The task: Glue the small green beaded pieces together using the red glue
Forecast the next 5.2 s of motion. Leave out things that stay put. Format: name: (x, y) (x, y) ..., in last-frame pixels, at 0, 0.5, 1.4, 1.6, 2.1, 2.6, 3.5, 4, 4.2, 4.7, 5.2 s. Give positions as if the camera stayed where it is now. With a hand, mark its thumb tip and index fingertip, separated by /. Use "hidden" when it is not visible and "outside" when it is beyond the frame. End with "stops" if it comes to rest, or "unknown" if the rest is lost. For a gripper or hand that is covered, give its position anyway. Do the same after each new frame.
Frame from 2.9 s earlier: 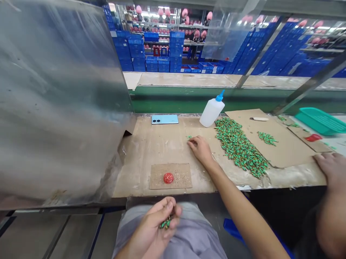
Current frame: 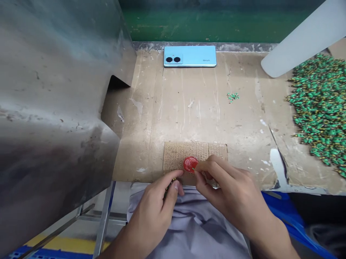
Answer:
handful of green and gold beaded pieces: (170, 186) (170, 191) hidden hidden (176, 189) (180, 200) (172, 210) (173, 211) (173, 212) (173, 215) (172, 220)
tiny green bead with gold tip: (194, 169) (232, 170) hidden hidden (233, 166) (235, 194) (202, 210) (202, 214) (202, 217) hidden hidden
green and gold beaded piece: hidden hidden (188, 200) (187, 195) (188, 186) (197, 201) (199, 213) (200, 218) (202, 221) (204, 229) (207, 229)
red glue cap: (190, 164) (190, 164) (194, 161) (196, 160) (193, 158) (197, 159) stops
left hand: (177, 181)/(183, 174) (185, 194)/(185, 198) (187, 192)/(183, 195) (185, 191)/(181, 195) (191, 188)/(195, 181) (201, 198)/(197, 197) (203, 218)/(202, 210) (207, 223)/(202, 216) (208, 226)/(203, 219) (211, 228)/(205, 231) (213, 231)/(206, 234)
right hand: (199, 168)/(198, 174) (234, 172)/(235, 179) (234, 171)/(233, 177) (234, 172)/(234, 176) (237, 169)/(237, 173) (235, 191)/(237, 199) (201, 208)/(206, 219) (202, 212)/(206, 223) (202, 215)/(207, 226) (203, 221)/(208, 234) (203, 239)/(204, 237)

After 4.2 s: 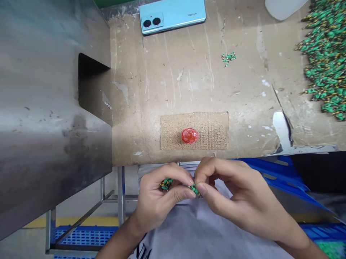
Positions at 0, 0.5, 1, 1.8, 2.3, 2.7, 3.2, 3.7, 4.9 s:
handful of green and gold beaded pieces: (166, 185) (165, 188) (164, 192) (165, 195) (166, 196) (167, 195) (168, 193) stops
tiny green bead with gold tip: (195, 186) hidden hidden (201, 191) (201, 190) (201, 190) (201, 190) (201, 188) (199, 187)
green and gold beaded piece: (194, 190) (196, 196) (198, 196) (199, 193) (199, 192) (199, 193) (199, 192) (199, 190) (197, 188)
left hand: (200, 193)/(195, 188) (203, 195)/(197, 197) (204, 197)/(197, 199) (199, 193)/(207, 192) (199, 193)/(205, 193) (197, 192)/(204, 193) (196, 191)/(201, 193) stops
right hand: (195, 185)/(199, 194) (196, 190)/(200, 200) (196, 205)/(196, 202) (206, 197)/(199, 204) (204, 196)/(199, 203) (204, 194)/(202, 203) (203, 194)/(205, 201) (203, 192)/(206, 198) (201, 193)/(200, 199)

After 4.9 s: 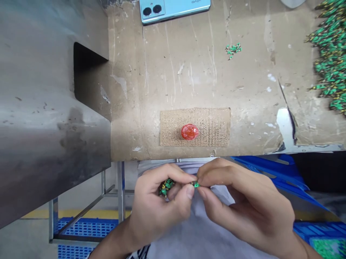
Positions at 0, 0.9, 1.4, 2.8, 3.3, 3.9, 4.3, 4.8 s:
right hand: (199, 189)/(198, 196) (201, 188)/(201, 194) (198, 194)/(199, 203) (199, 193)/(198, 196) (200, 196)/(196, 199) (197, 191)/(196, 197) (200, 188)/(200, 194) (198, 186)/(200, 195)

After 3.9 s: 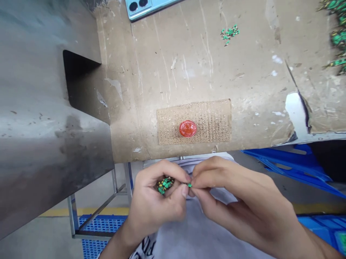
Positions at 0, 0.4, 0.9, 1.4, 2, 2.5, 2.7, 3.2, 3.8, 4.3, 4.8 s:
tiny green bead with gold tip: (191, 185) (194, 181) (193, 183) (192, 177) (192, 176) (193, 177) (193, 180) (194, 178) (194, 177) (194, 176) (199, 170)
green and gold beaded piece: (190, 186) (192, 183) (191, 184) (191, 179) (196, 178) (195, 179) (193, 181) (194, 180) (195, 179) (194, 181) (195, 177)
left hand: (189, 183)/(191, 189) (192, 182)/(194, 182) (194, 184)/(192, 186) (197, 186)/(190, 181) (191, 178)/(190, 179) (190, 180)/(194, 180) (190, 182)/(195, 182) (192, 181)/(198, 182) (189, 181)/(194, 181) (185, 183)/(190, 181) (191, 180)/(191, 181)
right hand: (195, 190)/(193, 198) (198, 188)/(197, 194) (196, 186)/(196, 196) (198, 186)/(198, 194) (204, 187)/(205, 197) (197, 184)/(195, 182) (198, 184)/(195, 186) (197, 181)/(197, 190) (189, 173)/(201, 185) (192, 170)/(199, 185) (199, 174)/(200, 178)

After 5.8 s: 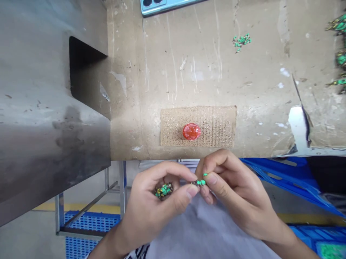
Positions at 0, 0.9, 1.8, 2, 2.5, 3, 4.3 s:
handful of green and gold beaded pieces: (164, 191) (164, 191) (144, 177) hidden hidden hidden (141, 166)
green and gold beaded piece: (200, 183) (200, 184) (150, 87) stops
green and gold beaded piece: hidden hidden hidden (150, 150) (152, 147) (159, 149) (165, 158)
left hand: (195, 186)/(197, 184) (197, 190)/(200, 182) (151, 155)/(152, 141) (151, 149)/(145, 142) (164, 155)/(157, 144) (160, 149)/(166, 148) (163, 151)/(167, 149)
right hand: (206, 173)/(207, 181) (205, 182)/(201, 197) (160, 74)/(162, 83) (224, 82)/(226, 95) (250, 103)/(245, 110) (251, 86)/(249, 92) (201, 135)/(197, 138)

